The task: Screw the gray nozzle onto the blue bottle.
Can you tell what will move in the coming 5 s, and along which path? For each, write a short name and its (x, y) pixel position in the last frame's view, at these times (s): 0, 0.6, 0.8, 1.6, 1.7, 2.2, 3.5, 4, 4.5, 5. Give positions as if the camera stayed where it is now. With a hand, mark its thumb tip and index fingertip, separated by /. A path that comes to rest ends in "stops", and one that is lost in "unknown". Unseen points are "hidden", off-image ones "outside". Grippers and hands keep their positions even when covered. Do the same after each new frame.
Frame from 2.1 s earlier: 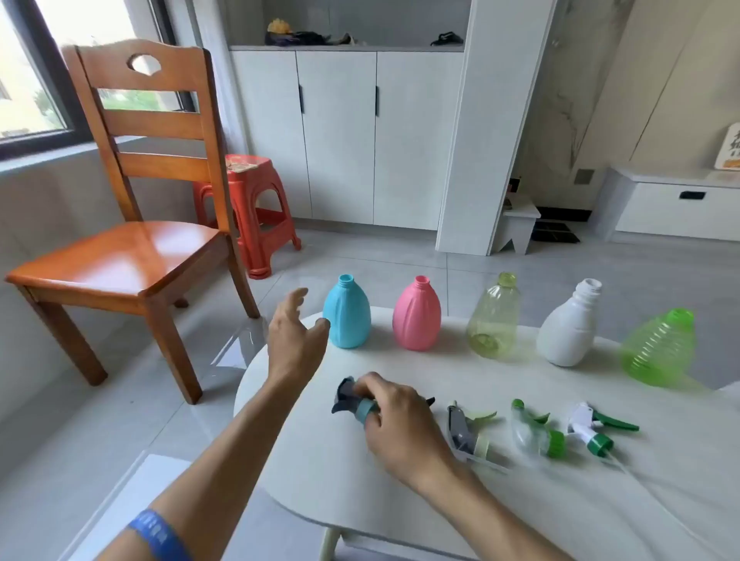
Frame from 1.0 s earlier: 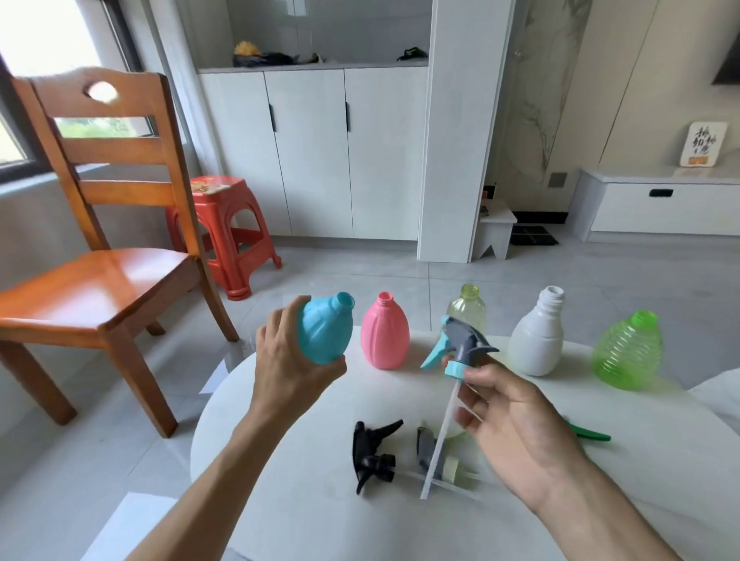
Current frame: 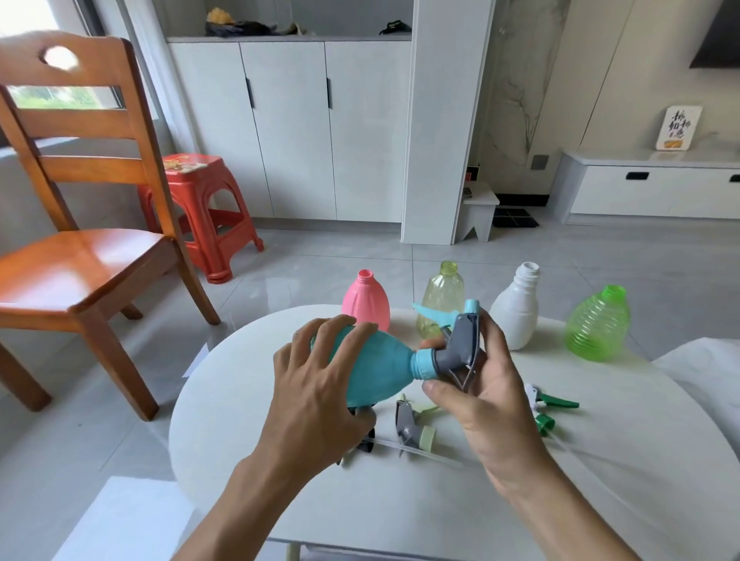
blue plastic bottle: (370, 367) (383, 386) (388, 396) (389, 416) (387, 422) (396, 394) (399, 405) (395, 380) (437, 450) (439, 424)
gray spray nozzle with blue trigger: (459, 345) (465, 352) (461, 363) (467, 374) (470, 383) (480, 354) (492, 394) (473, 333) (491, 318) (500, 311)
left hand: (363, 412)/(370, 329) (387, 440)/(388, 343) (390, 452)/(394, 356) (394, 459)/(404, 376) (392, 464)/(403, 382) (399, 448)/(399, 350) (399, 462)/(409, 362) (402, 437)/(396, 345) (429, 449)/(462, 421) (449, 438)/(460, 389)
right hand: (426, 384)/(445, 317) (443, 387)/(450, 335) (445, 395)/(446, 346) (437, 396)/(446, 306) (438, 403)/(442, 311) (436, 373)/(455, 334) (453, 416)/(446, 385) (449, 363)/(450, 340) (490, 349)/(464, 342) (495, 335)/(474, 327)

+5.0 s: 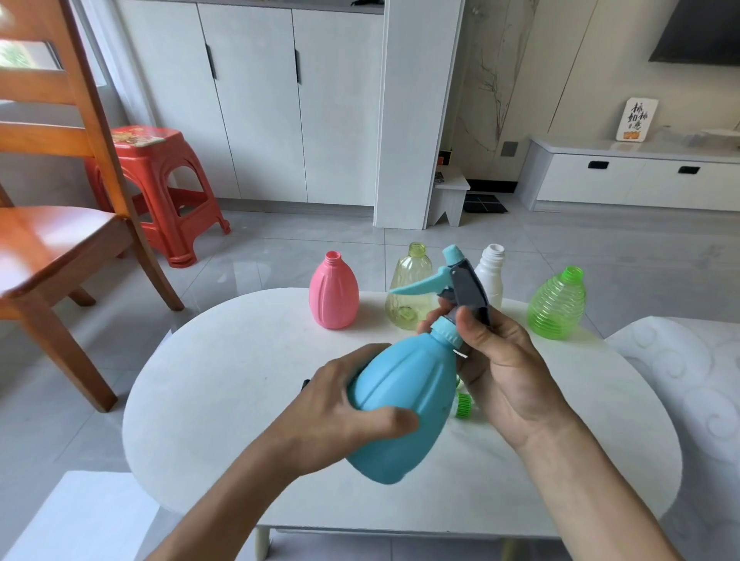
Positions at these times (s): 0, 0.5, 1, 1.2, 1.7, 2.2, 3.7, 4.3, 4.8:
blue plastic bottle: (401, 403) (400, 398) (389, 367) (385, 364) (384, 356) (379, 364) (374, 382) (369, 370) (417, 366)
gray spray nozzle with blue trigger: (462, 289) (463, 281) (460, 289) (455, 282) (456, 300) (452, 330) (442, 370) (438, 368) (492, 292)
left hand: (409, 415)/(423, 367) (407, 415)/(414, 365) (405, 418)/(380, 329) (407, 415)/(381, 324) (398, 402)/(370, 317) (381, 406)/(367, 325) (376, 423)/(371, 339) (367, 404)/(355, 333) (425, 427)/(400, 325)
right hand: (457, 312)/(438, 305) (453, 304)/(437, 296) (445, 315)/(435, 300) (445, 327)/(436, 302) (428, 316)/(427, 316) (414, 334)/(445, 300) (420, 396)/(416, 362) (413, 384)/(421, 353) (457, 316)/(445, 304)

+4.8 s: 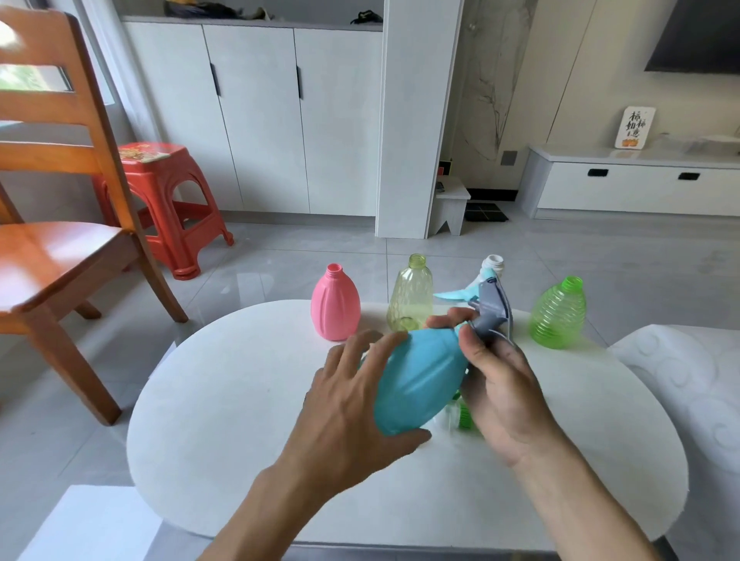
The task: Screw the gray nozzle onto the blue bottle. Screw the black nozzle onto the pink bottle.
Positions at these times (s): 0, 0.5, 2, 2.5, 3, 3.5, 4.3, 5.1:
blue plastic bottle: (417, 378) (400, 387) (256, 306) stops
gray spray nozzle with blue trigger: (489, 305) (463, 293) (250, 249) (239, 247) stops
pink plastic bottle: (335, 304) (335, 304) (335, 304) (335, 304) (335, 304) (340, 299) (339, 372) (356, 340)
black spray nozzle: hidden hidden (318, 412) (314, 418) (420, 271) (473, 266) (499, 287) (430, 307)
left hand: (426, 439)/(400, 338) (422, 440)/(398, 352) (275, 318)/(251, 280) (258, 339)/(215, 300) (324, 324)/(302, 277) (365, 304)/(332, 275) (346, 401)/(341, 341) (371, 369)/(345, 302)
right hand: (456, 328)/(444, 316) (452, 323)/(431, 310) (349, 397)/(347, 380) (325, 434)/(320, 423) (418, 307)/(431, 272) (465, 293)/(476, 254) (472, 312)/(495, 271) (400, 336)/(437, 271)

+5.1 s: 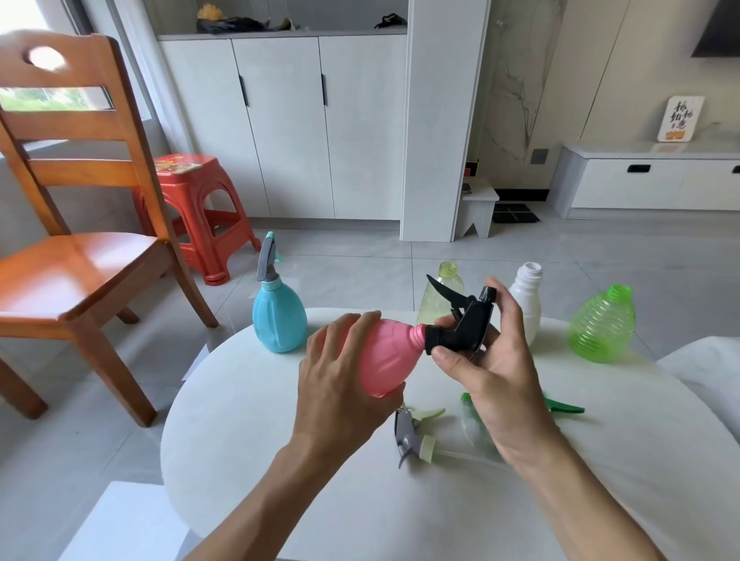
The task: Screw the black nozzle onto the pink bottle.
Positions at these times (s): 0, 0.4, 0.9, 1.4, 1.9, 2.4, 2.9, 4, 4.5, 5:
pink plastic bottle: (385, 355) (382, 364) (382, 373) (388, 372) (387, 379) (389, 379) (395, 383) (380, 376) (402, 373) (411, 388)
black spray nozzle: (466, 323) (444, 326) (437, 334) (462, 342) (458, 343) (455, 394) (467, 397) (451, 372) (450, 354) (454, 328)
left hand: (401, 386)/(374, 316) (393, 399)/(380, 323) (394, 410)/(383, 334) (394, 408)/(387, 332) (400, 414)/(391, 337) (391, 409)/(393, 338) (404, 411)/(398, 339) (388, 412)/(385, 336) (417, 410)/(400, 331) (455, 433)/(405, 343)
right hand: (433, 352)/(472, 283) (416, 363)/(478, 271) (427, 373)/(440, 297) (441, 353)/(456, 312) (439, 381)/(425, 354) (428, 374)/(443, 355) (456, 338)/(437, 367) (439, 370)/(446, 366) (486, 339)/(459, 342) (444, 357)/(428, 341)

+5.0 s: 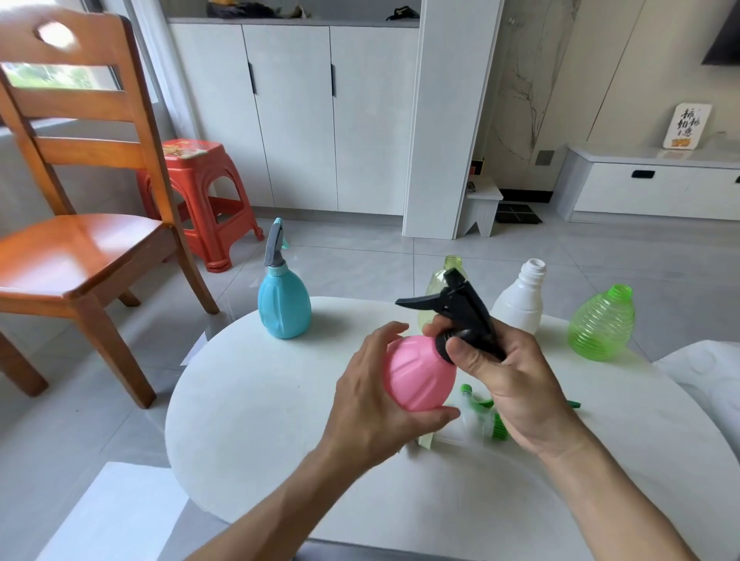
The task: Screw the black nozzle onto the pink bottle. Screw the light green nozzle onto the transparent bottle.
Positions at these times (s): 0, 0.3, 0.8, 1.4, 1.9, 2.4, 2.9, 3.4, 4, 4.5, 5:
pink plastic bottle: (417, 372) (419, 370) (421, 369) (413, 363) (370, 304) stops
black spray nozzle: (464, 313) (464, 305) (458, 297) (452, 298) (375, 249) (366, 252) stops
transparent yellowish bottle: (443, 290) (443, 290) (443, 290) (443, 290) (443, 290) (443, 290) (443, 290) (458, 298) (352, 326) (336, 363) (345, 365)
light green and gray spray nozzle: (421, 440) (421, 440) (421, 440) (421, 440) (421, 440) (421, 440) (421, 440) (421, 440) (399, 410) (601, 298) (605, 305)
left hand: (458, 418)/(411, 330) (446, 412)/(423, 337) (451, 405)/(424, 342) (446, 397)/(405, 330) (392, 319)/(360, 275) (390, 322)/(353, 280) (441, 338)/(416, 286) (471, 318)/(439, 284) (378, 348)/(347, 304) (363, 378)/(345, 290) (375, 377)/(343, 293)
right hand: (450, 343)/(435, 328) (452, 335)/(424, 315) (439, 322)/(427, 320) (425, 312)/(423, 315) (429, 374)/(423, 344) (435, 378)/(425, 358) (492, 366)/(483, 348) (500, 388)/(492, 372) (403, 424)/(398, 402) (560, 321)/(601, 279) (559, 324)/(606, 279)

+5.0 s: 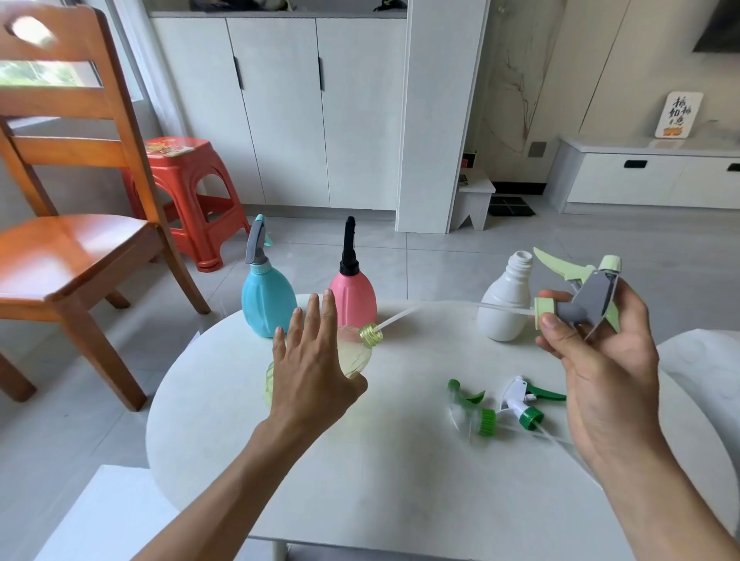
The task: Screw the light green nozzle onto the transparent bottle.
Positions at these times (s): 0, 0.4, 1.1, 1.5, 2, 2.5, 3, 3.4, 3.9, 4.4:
transparent yellowish bottle: (324, 364) (356, 378) (351, 388) (353, 394) (347, 390) (341, 395) (361, 414) (348, 394) (350, 387) (398, 434)
light green and gray spray nozzle: (587, 296) (455, 346) (450, 354) (453, 356) (448, 370) (440, 391) (440, 397) (453, 390) (456, 394) (459, 339)
left hand: (359, 375)/(324, 290) (391, 398)/(374, 300) (391, 417)/(383, 318) (396, 419)/(388, 320) (387, 420)/(386, 317) (379, 431)/(394, 331) (380, 446)/(399, 344) (387, 420)/(397, 328) (385, 416)/(399, 324) (427, 442)/(426, 334)
right hand: (541, 316)/(588, 270) (426, 375)/(460, 298) (423, 389)/(440, 307) (421, 381)/(462, 297) (451, 374)/(432, 345) (416, 412)/(419, 386) (420, 418)/(414, 393) (419, 378)/(429, 359) (419, 388)/(433, 351) (451, 368)/(426, 337)

